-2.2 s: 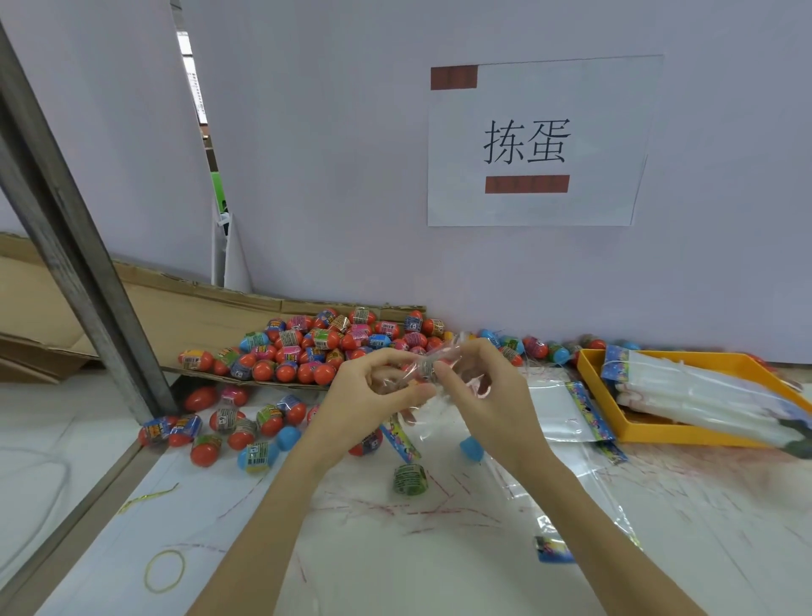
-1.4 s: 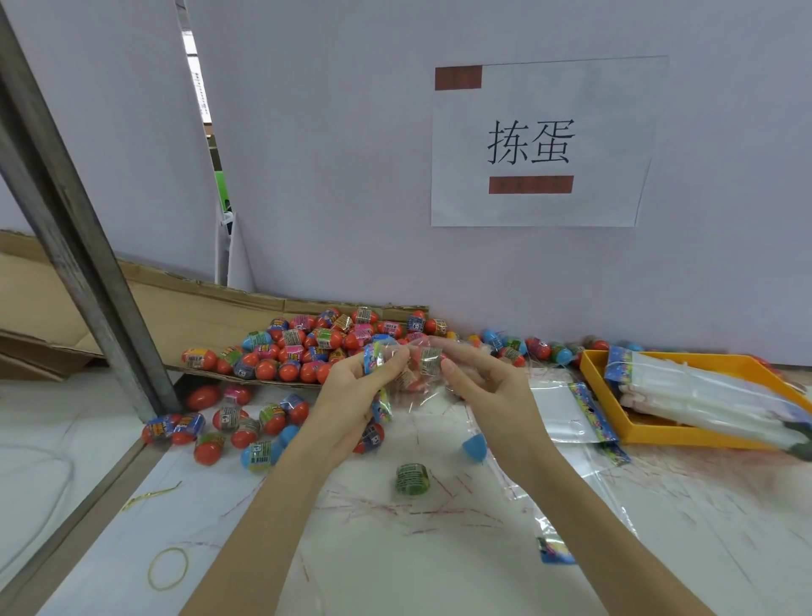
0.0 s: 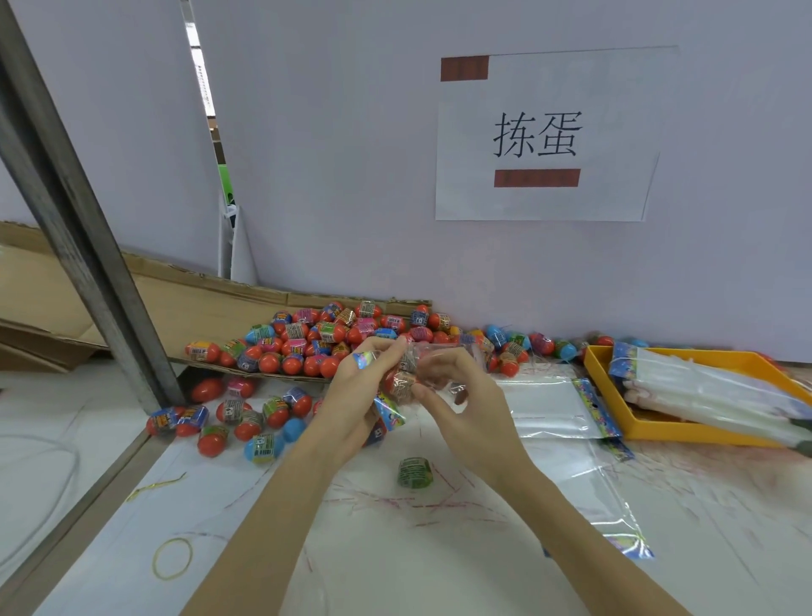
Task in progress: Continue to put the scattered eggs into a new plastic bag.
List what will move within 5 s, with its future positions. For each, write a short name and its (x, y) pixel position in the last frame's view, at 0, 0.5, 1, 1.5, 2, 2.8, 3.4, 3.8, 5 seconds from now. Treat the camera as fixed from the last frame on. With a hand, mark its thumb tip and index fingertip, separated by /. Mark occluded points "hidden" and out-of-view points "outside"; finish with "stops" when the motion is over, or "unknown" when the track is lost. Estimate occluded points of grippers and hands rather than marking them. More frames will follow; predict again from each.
clear plastic bag with colorful header, filled with eggs: (400, 384) (409, 380) (420, 356) (422, 344) (443, 338) (421, 365) (359, 351) (354, 352) (431, 381)
red toy egg with blue wrapper: (376, 432) (376, 432) (376, 432) (376, 432) (376, 432) (376, 432) (376, 432) (372, 431) (455, 343)
red toy egg with greenish wrapper: (409, 362) (420, 376) (433, 347) (431, 351) (440, 347) hidden hidden hidden hidden
left hand: (407, 340)/(413, 352) (406, 361)/(420, 340) (407, 342)/(404, 326) (401, 336)/(411, 330) (420, 352)/(422, 342) (418, 355)/(417, 355) (351, 321)/(357, 324) (335, 319)/(344, 335) (463, 404)/(445, 350)
right hand: (415, 382)/(422, 364) (438, 368)/(436, 361) (452, 355)/(458, 332) (448, 358)/(442, 363) (441, 359)/(442, 354) (431, 367)/(433, 356) (396, 419)/(391, 384) (369, 440)/(377, 418) (456, 359)/(464, 332)

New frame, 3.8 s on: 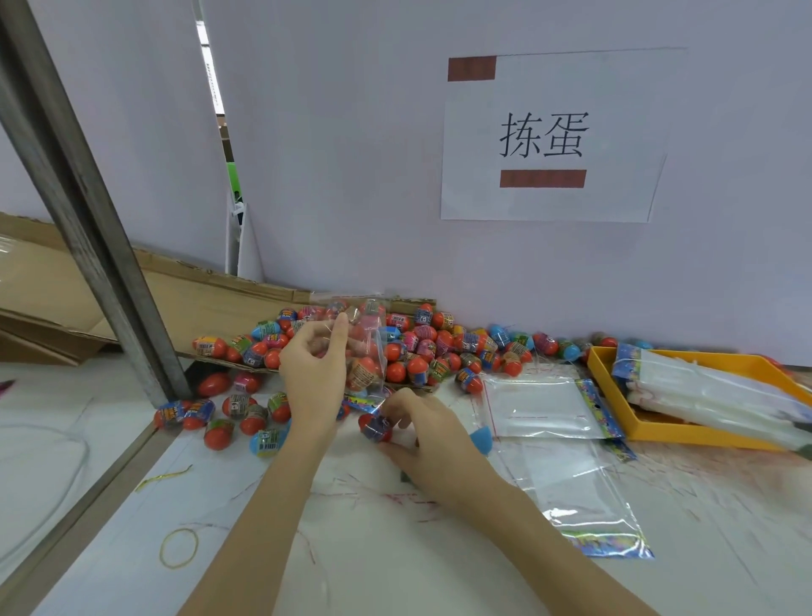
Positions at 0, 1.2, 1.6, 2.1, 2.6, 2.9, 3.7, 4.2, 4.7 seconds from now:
clear plastic bag with colorful header, filled with eggs: (358, 349) (434, 379) (431, 381) (431, 381) (428, 382) (427, 387) (394, 366) (425, 362) (429, 357)
red toy egg with blue wrapper: (376, 427) (458, 341) (456, 353) (442, 361) (426, 380) (414, 373) (382, 357) (422, 373) (420, 364)
red toy egg with blue wrapper: (468, 381) hidden hidden hidden hidden hidden (477, 372) (451, 346) (452, 349)
left hand: (340, 316)/(348, 333) (465, 402)/(448, 349) (465, 404)/(448, 339) (457, 396)/(446, 337) (443, 388)/(448, 342) (438, 392)/(450, 357) (422, 353)/(404, 342) (448, 385)/(431, 350) (436, 373)/(430, 349)
right hand: (372, 436)/(380, 414) (459, 357)/(468, 331) (460, 360)/(466, 339) (450, 364)/(439, 342) (439, 373)/(428, 354) (435, 376)/(419, 370) (471, 376)/(460, 363) (457, 354)/(452, 331) (463, 355)/(445, 340)

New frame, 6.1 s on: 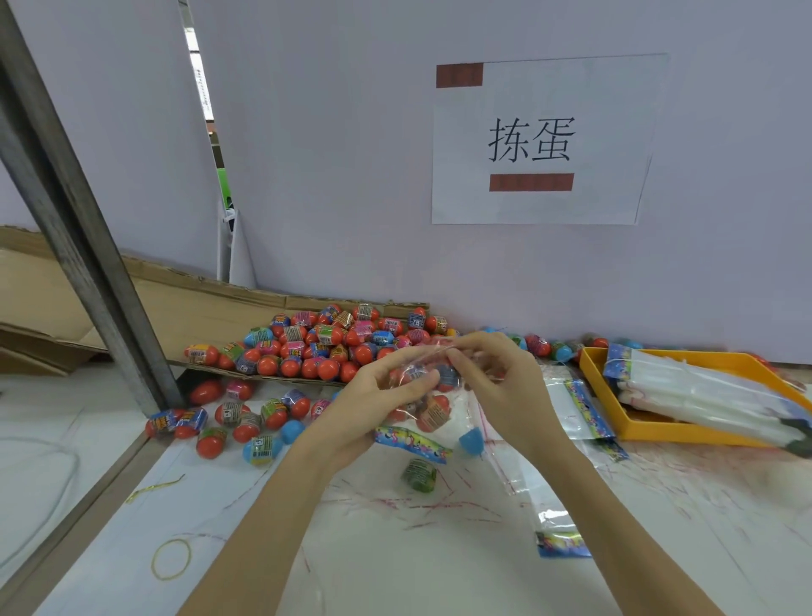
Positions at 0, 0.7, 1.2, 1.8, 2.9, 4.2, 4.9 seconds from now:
clear plastic bag with colorful header, filled with eggs: (424, 404) (427, 392) (426, 386) (443, 386) (440, 407) (448, 423) (449, 425)
red toy egg with blue wrapper: (409, 378) (415, 375) (411, 372) (424, 383) (432, 405) (439, 417) (440, 420)
red toy egg with greenish wrapper: (435, 411) (436, 416) (433, 411) (435, 413) (436, 434) (443, 447) (446, 450)
left hand: (437, 372)/(442, 346) (446, 385)/(445, 347) (438, 376)/(436, 342) (401, 348)/(420, 348) (420, 357)/(440, 356) (426, 371)/(437, 374) (429, 374)/(442, 367)
right hand: (452, 355)/(446, 346) (447, 359)/(449, 355) (451, 358)/(453, 339) (459, 350)/(453, 354) (437, 364)/(430, 348) (440, 371)/(441, 360) (443, 375)/(443, 366)

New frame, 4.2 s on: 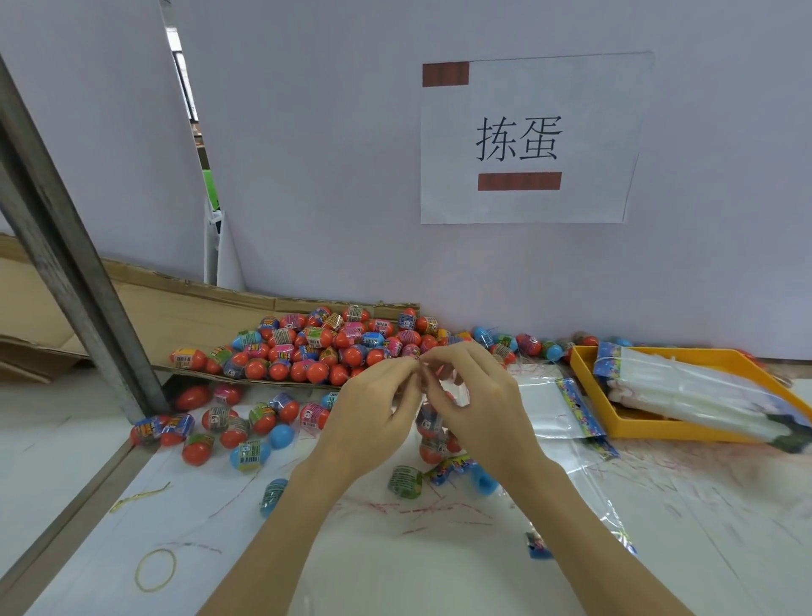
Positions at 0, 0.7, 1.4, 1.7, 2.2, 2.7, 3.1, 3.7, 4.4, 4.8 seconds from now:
clear plastic bag with colorful header, filled with eggs: (438, 425) (439, 428) (433, 422) (411, 404) (402, 398) (406, 406) (429, 400) (428, 397) (425, 409) (426, 407)
red toy egg with blue wrapper: (429, 419) (430, 423) (419, 417) (398, 399) (387, 397) (394, 401) (416, 393) stops
red toy egg with blue wrapper: hidden hidden (438, 411) (421, 401) (412, 402) (419, 398) (438, 392) stops
red toy egg with greenish wrapper: (433, 450) (436, 453) (423, 448) (396, 434) (382, 425) (393, 430) (421, 424) (417, 421) stops
left hand: (415, 373)/(426, 376) (418, 376)/(431, 368) (399, 369)/(413, 377) (382, 355)/(400, 363) (372, 352)/(393, 357) (380, 352)/(405, 358) (396, 372)/(406, 365) (391, 369)/(393, 365) (386, 371)/(395, 361) (381, 364)/(395, 359)
right hand: (429, 373)/(430, 362) (432, 377)/(432, 368) (468, 357)/(468, 352) (515, 351)/(518, 345) (495, 357)/(505, 372) (425, 379)/(423, 374) (452, 361)/(448, 359) (461, 359)/(456, 355) (468, 367)/(461, 356) (478, 367)/(462, 358)

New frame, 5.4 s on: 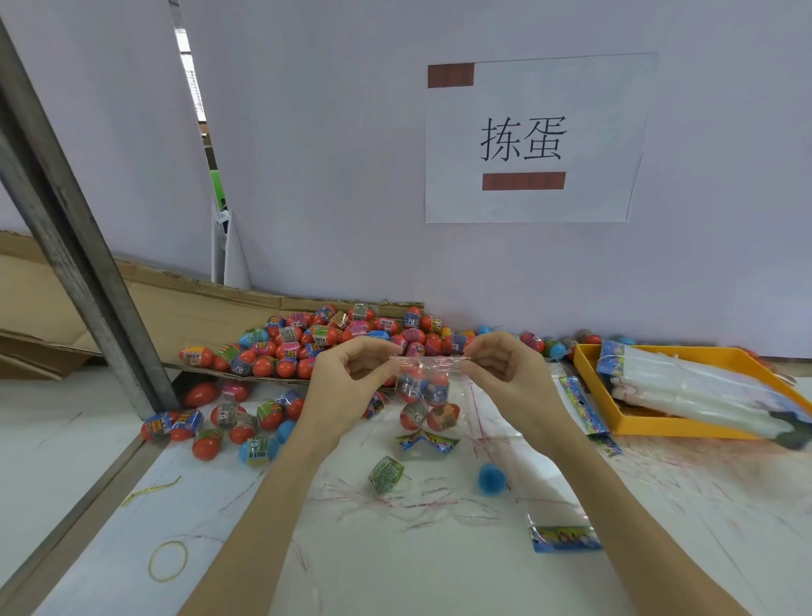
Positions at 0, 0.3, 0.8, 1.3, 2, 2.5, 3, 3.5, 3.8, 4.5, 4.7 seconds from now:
clear plastic bag with colorful header, filled with eggs: (428, 404) (427, 409) (427, 374) (430, 377) (435, 406) (436, 400) (409, 369) (416, 379) (413, 381) (415, 371) (442, 400)
red toy egg with blue wrapper: (410, 385) (413, 402) (413, 369) (421, 372) (422, 411) (416, 405) (437, 364) (440, 381) (434, 380) (440, 361) (428, 375)
red toy egg with blue wrapper: (436, 387) (432, 400) (410, 393) (417, 394) (432, 438) (431, 432) (426, 387) (431, 404) (427, 405) (438, 386) (439, 389)
red toy egg with greenish wrapper: (414, 415) (413, 428) (442, 392) (448, 392) (459, 413) (455, 406) (397, 387) (402, 401) (396, 407) (411, 390) (424, 405)
left hand: (396, 365)/(399, 348) (428, 378)/(430, 361) (402, 354)/(402, 354) (402, 354)/(399, 366) (421, 365)/(425, 366) (415, 368)/(420, 370) (384, 327)/(397, 343) (384, 334)/(397, 347) (379, 336)/(387, 342) (372, 333)/(381, 357) (406, 342)/(416, 350)
right hand: (463, 366)/(466, 352) (450, 367)/(448, 344) (458, 354)/(448, 357) (467, 344)/(455, 352) (455, 351)/(445, 367) (464, 342)/(447, 348) (439, 373)/(435, 390) (453, 352)/(446, 390) (444, 357)/(423, 371) (427, 365)/(430, 358) (442, 360)/(435, 368)

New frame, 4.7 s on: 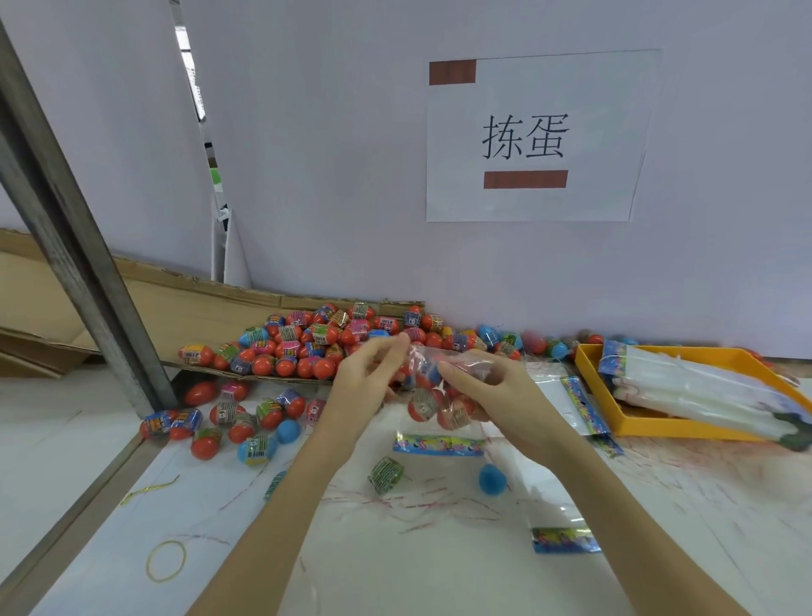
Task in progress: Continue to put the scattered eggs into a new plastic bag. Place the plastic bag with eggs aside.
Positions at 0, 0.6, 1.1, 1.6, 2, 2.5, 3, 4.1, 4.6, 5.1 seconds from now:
clear plastic bag with colorful header, filled with eggs: (443, 400) (438, 366) (423, 388) (397, 372) (397, 375) (410, 373) (453, 339) (811, 354) stops
empty clear plastic bag with colorful header: (563, 403) (563, 403) (563, 403) (563, 403) (563, 403) (563, 403) (563, 403) (478, 385) (431, 362) (436, 397)
red toy egg with blue wrapper: (429, 375) (437, 377) (443, 380) (412, 369) (413, 373) (428, 366) hidden hidden hidden hidden
red toy egg with blue wrapper: (439, 389) (444, 396) (448, 403) (416, 392) (416, 398) (428, 394) hidden hidden hidden hidden
red toy egg with greenish wrapper: (424, 405) (419, 406) (415, 407) (382, 391) (382, 393) (395, 390) hidden hidden hidden hidden
left hand: (406, 341)/(416, 350) (423, 364)/(429, 357) (400, 340)/(399, 372) (356, 325)/(365, 353) (364, 326)/(373, 352) (362, 322)/(372, 341) (350, 325)/(362, 344) (438, 375)/(425, 330) (377, 333)/(387, 338) (438, 370)/(424, 346)
right hand: (443, 360)/(436, 368) (478, 329)/(440, 345) (446, 357)/(428, 362) (422, 403)/(416, 372) (427, 405)/(417, 377) (436, 371)/(426, 376) (501, 324)/(475, 331) (466, 350)/(447, 348) (485, 334)/(454, 333) (466, 352)/(464, 331)

